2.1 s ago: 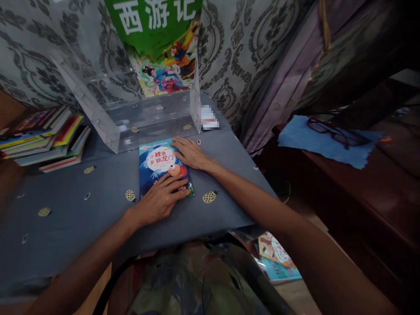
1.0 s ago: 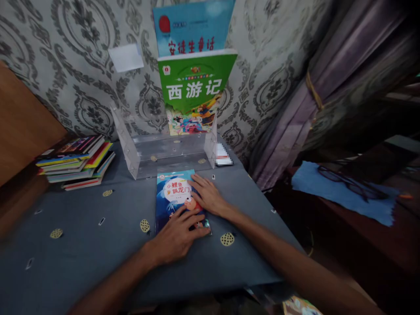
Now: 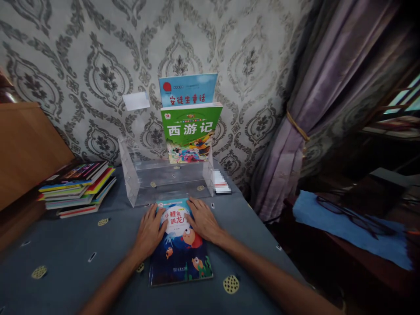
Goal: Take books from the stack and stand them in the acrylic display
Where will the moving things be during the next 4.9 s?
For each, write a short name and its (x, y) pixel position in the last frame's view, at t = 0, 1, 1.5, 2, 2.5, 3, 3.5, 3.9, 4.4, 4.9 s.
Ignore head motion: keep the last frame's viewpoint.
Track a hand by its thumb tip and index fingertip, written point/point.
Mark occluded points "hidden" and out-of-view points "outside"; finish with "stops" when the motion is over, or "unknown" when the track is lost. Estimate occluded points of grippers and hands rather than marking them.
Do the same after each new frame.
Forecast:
blue picture book with carp cover: (177, 238) (179, 238) (181, 236) (184, 236) (181, 232) (180, 229) (189, 224) (197, 196) (199, 151) (199, 112)
left hand: (164, 219)/(165, 210) (162, 211)/(163, 209) (161, 210)/(162, 209) (164, 212)/(168, 210) (161, 214)/(162, 207) (158, 212)/(158, 202) (168, 208)/(172, 200) (174, 180)/(170, 182) (176, 140)/(173, 140) (173, 112)/(169, 113)
right hand: (186, 214)/(185, 201) (187, 212)/(187, 201) (190, 206)/(194, 191) (193, 198)/(192, 200) (196, 235)/(191, 233) (197, 235)/(191, 232) (204, 213)/(199, 211) (210, 187)/(206, 187) (209, 147)/(207, 146) (208, 119)/(212, 116)

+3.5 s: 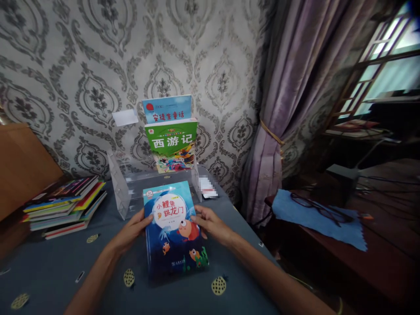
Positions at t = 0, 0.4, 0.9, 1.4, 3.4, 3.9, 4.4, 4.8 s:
blue picture book with carp cover: (173, 227) (175, 200) (173, 161) (170, 130) (173, 147) stops
left hand: (155, 216)/(160, 208) (159, 188)/(157, 191) (158, 153)/(157, 153) (155, 129)/(152, 129) (157, 144)/(154, 144) (154, 146)/(152, 148) (153, 148)/(154, 152) (153, 148)/(154, 153)
right hand: (188, 217)/(186, 216) (190, 192)/(190, 192) (188, 157)/(188, 156) (187, 133)/(189, 130) (190, 148)/(193, 148) (193, 149)/(191, 146) (193, 150)/(189, 148) (192, 151)/(188, 149)

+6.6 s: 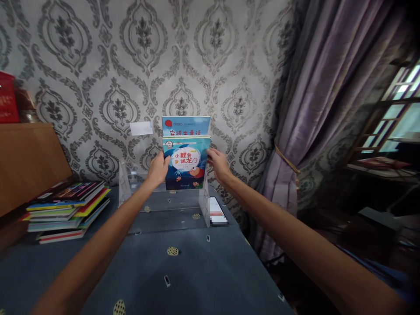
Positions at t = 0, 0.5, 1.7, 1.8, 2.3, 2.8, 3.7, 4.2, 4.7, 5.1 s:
black book with pink stripes: (68, 192) (68, 192) (68, 192) (68, 192) (68, 192) (68, 192) (68, 195) (65, 200) (60, 216) (61, 258)
left hand: (168, 156)/(169, 152) (169, 158)/(168, 149) (152, 256)/(163, 246) (152, 256)/(162, 247) (153, 253)/(162, 247) (104, 217)/(112, 214) (73, 209)/(73, 196) (53, 224)/(67, 205) (49, 244)/(71, 213) (41, 293)/(75, 251)
right hand: (206, 149)/(202, 151) (206, 150)/(201, 152) (153, 261)/(152, 269) (153, 263)/(152, 270) (154, 264)/(151, 274) (152, 264)/(149, 270) stops

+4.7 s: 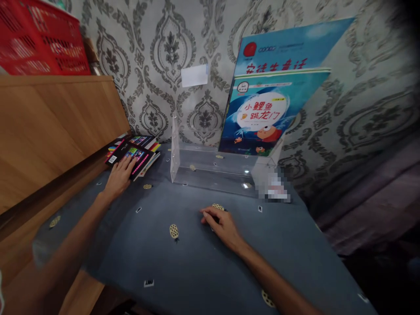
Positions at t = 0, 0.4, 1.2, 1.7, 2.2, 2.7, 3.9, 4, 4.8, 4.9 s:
black book with pink stripes: (129, 159) (134, 187) (155, 206) (189, 231) (213, 231) (208, 226) (218, 221) (221, 221) (224, 223) (224, 223)
left hand: (126, 177)/(136, 158) (126, 204)/(141, 186) (143, 226)/(163, 207) (167, 245)/(195, 235) (187, 240)/(217, 243) (176, 220)/(199, 214) (246, 239)/(242, 213) (246, 237)/(244, 216) (246, 233)/(242, 219) (246, 234)/(242, 219)
right hand: (203, 213)/(198, 214) (203, 213)/(198, 214) (203, 214)/(198, 215) (213, 209)/(207, 209) (212, 216)/(206, 206) (209, 215)/(205, 204) (252, 225)/(241, 220) (254, 222)/(243, 217) (263, 215)/(256, 226) (263, 216)/(256, 226)

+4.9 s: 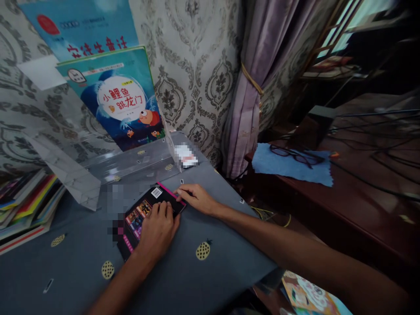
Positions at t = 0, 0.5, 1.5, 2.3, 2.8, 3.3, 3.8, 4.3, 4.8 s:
black book with pink stripes: (148, 221) (150, 221) (149, 222) (149, 222) (149, 225) (156, 223) (158, 215) (156, 212) (157, 219)
left hand: (175, 212)/(170, 202) (175, 213)/(170, 204) (173, 211)/(171, 206) (176, 213)/(171, 205) (151, 208)/(147, 204) (147, 207)/(139, 211) (168, 237)/(160, 220) (172, 239)/(168, 219) (173, 239)/(175, 226)
right hand: (176, 190)/(177, 201) (176, 190)/(176, 201) (179, 187)/(175, 194) (179, 195)/(184, 205) (176, 203)/(181, 209) (167, 194)/(164, 194) (167, 194)/(161, 189) (172, 192)/(166, 192) (179, 212)/(174, 216)

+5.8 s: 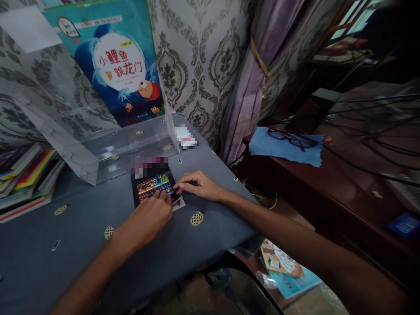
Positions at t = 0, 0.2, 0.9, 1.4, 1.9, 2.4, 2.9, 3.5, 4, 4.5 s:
left hand: (166, 206)/(171, 201) (163, 207)/(171, 201) (166, 209)/(171, 200) (160, 190)/(162, 187) (143, 176)/(147, 169) (143, 177)/(148, 170) (142, 176)/(147, 169) (143, 185)/(148, 176) (131, 212)/(142, 197) (134, 211)/(153, 207)
right hand: (177, 185)/(172, 191) (177, 185)/(171, 190) (177, 194)/(177, 202) (168, 187)/(163, 189) (161, 169)/(156, 164) (171, 190)/(163, 187) (183, 213)/(175, 211) (185, 215)/(176, 210) (185, 213)/(174, 210) (185, 211)/(175, 208)

